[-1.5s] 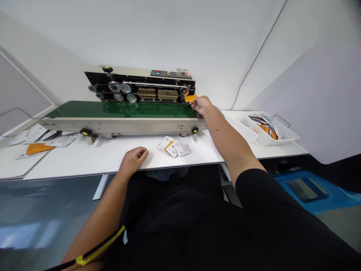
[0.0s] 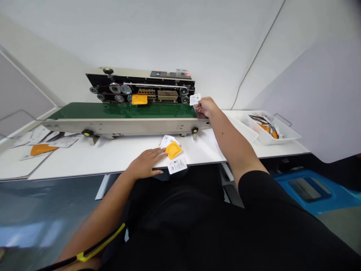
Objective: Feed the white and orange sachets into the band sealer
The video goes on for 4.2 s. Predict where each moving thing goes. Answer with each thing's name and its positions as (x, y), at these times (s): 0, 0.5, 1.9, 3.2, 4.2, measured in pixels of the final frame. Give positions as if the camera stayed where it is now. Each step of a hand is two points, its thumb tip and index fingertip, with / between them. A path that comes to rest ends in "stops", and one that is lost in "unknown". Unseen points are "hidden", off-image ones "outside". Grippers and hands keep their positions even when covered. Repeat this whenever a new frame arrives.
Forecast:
white sachet: (195, 99) (177, 98) (177, 98) (177, 98) hidden
orange sachet: (173, 150) (173, 150) (195, 95) (181, 99) (150, 98)
white sachet: hidden hidden (167, 144) (167, 144) (186, 117)
left hand: (162, 172)/(167, 154) (162, 172)/(167, 155) (160, 169)/(164, 154) (160, 168)/(165, 154) (163, 152)/(165, 145)
right hand: (196, 103)/(196, 101) (175, 140)/(173, 131) (199, 97)/(199, 96) (189, 99)/(188, 98) (186, 121)/(188, 111)

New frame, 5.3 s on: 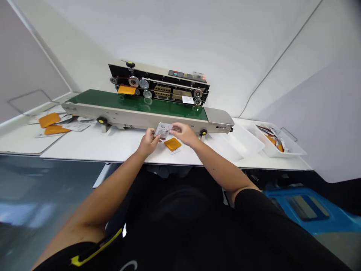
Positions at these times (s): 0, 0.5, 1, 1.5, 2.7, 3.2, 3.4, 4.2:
white sachet: (164, 130) (205, 96) (197, 103) (121, 89) stops
orange sachet: (173, 144) (173, 144) (170, 141) (166, 129) (182, 99) stops
white sachet: (175, 150) (175, 150) (175, 150) (175, 150) (175, 150) (170, 144) (172, 137) (173, 123)
left hand: (160, 136)/(156, 134) (172, 155)/(175, 143) (165, 141)/(167, 139) (159, 136)/(161, 130) (171, 159)/(176, 147) (166, 141)/(168, 142) (166, 141)/(165, 137) (166, 142)/(163, 136)
right hand: (170, 132)/(170, 129) (208, 97)/(207, 98) (202, 97)/(204, 97) (169, 130)/(170, 120) (210, 95)/(212, 92) (172, 148)/(170, 143) (174, 139)/(174, 140) (179, 121)/(182, 123)

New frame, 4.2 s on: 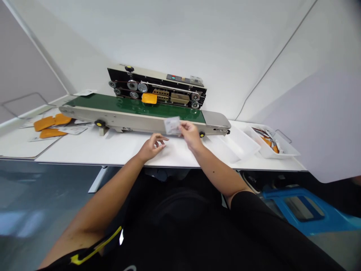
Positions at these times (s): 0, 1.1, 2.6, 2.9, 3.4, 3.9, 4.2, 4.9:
white sachet: (172, 126) (182, 102) hidden hidden hidden hidden hidden hidden
white plastic tray of sachets: (271, 142) (271, 142) (276, 136) (283, 140) (309, 156) (281, 177) (253, 178) (234, 162)
right hand: (178, 124)/(181, 125) (240, 145)/(240, 142) (268, 147)/(269, 147) (277, 152)/(277, 152) (307, 173)/(311, 180) (326, 230)/(339, 243) (288, 221)/(298, 235) (245, 190)/(249, 200)

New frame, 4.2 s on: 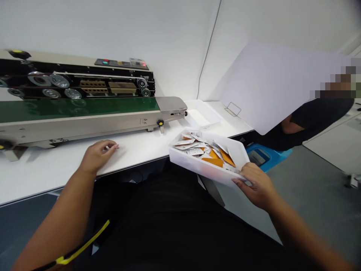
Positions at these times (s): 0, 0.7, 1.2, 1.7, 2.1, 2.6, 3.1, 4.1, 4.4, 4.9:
white plastic tray of sachets: (208, 153) (194, 143) (198, 136) (205, 133) (202, 127) (198, 121) (194, 123) stops
right hand: (233, 178)/(241, 184) (205, 165)/(210, 171) (204, 155)/(207, 160) (208, 151)/(210, 155) (197, 142)/(199, 144) (190, 134)/(190, 131) (197, 119)/(197, 111) (194, 113)/(189, 102) (194, 109)/(192, 103) (188, 117)/(181, 113)

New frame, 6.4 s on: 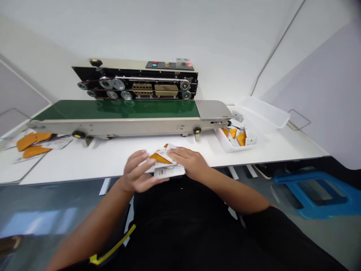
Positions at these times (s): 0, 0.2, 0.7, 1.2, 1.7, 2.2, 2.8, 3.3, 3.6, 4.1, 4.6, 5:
bunch of white and orange sachets: (165, 160) (169, 149) (162, 151) (162, 149) (163, 149) (162, 152) stops
white sachet: hidden hidden hidden hidden (177, 145) (181, 144) (175, 135) (180, 97) outside stops
white sachet: hidden hidden hidden hidden hidden hidden hidden hidden hidden (155, 150) (158, 146) (186, 111)
left hand: (161, 173)/(159, 162) (162, 163)/(170, 157) (153, 153)/(158, 143) (149, 151)/(153, 143) (151, 150)/(154, 143) (151, 150)/(153, 139) (152, 151)/(154, 140) (157, 152)/(156, 140) (155, 151)/(155, 141) (154, 149)/(153, 144) (149, 149)/(151, 148) (156, 151)/(155, 141)
right hand: (174, 165)/(163, 156) (173, 156)/(164, 148) (178, 155)/(172, 141) (177, 154)/(173, 144) (176, 151)/(174, 141) (179, 148)/(181, 132) (184, 132)/(186, 125) (190, 96)/(191, 93) (180, 112)/(178, 105) (157, 161)/(156, 163) (162, 151)/(162, 147) (187, 113)/(188, 114)

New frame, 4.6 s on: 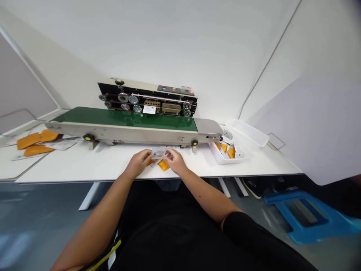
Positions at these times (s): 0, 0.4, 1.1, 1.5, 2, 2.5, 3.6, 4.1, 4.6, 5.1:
white sachet: (159, 154) (187, 125) (189, 114) (195, 111) (195, 115) (185, 114) (154, 111) stops
orange sachet: hidden (153, 156) (151, 157) (150, 157) (150, 156) (149, 155) (160, 157) (166, 151) (196, 114) (181, 113)
left hand: (152, 155)/(153, 155) (157, 158)/(157, 150) (148, 154)/(151, 148) (148, 153)/(151, 149) (147, 152)/(151, 148) (147, 151)/(149, 146) (153, 157)/(152, 157) (157, 161)/(156, 159) (156, 158)/(156, 156) (161, 162)/(160, 150)
right hand: (163, 158)/(163, 154) (188, 126)/(189, 127) (192, 117)/(193, 115) (201, 111)/(201, 112) (196, 112)/(199, 110) (191, 108)/(194, 109) (166, 156)/(165, 157) (168, 152)/(168, 151) (199, 114)/(201, 115) (182, 131)/(179, 129)

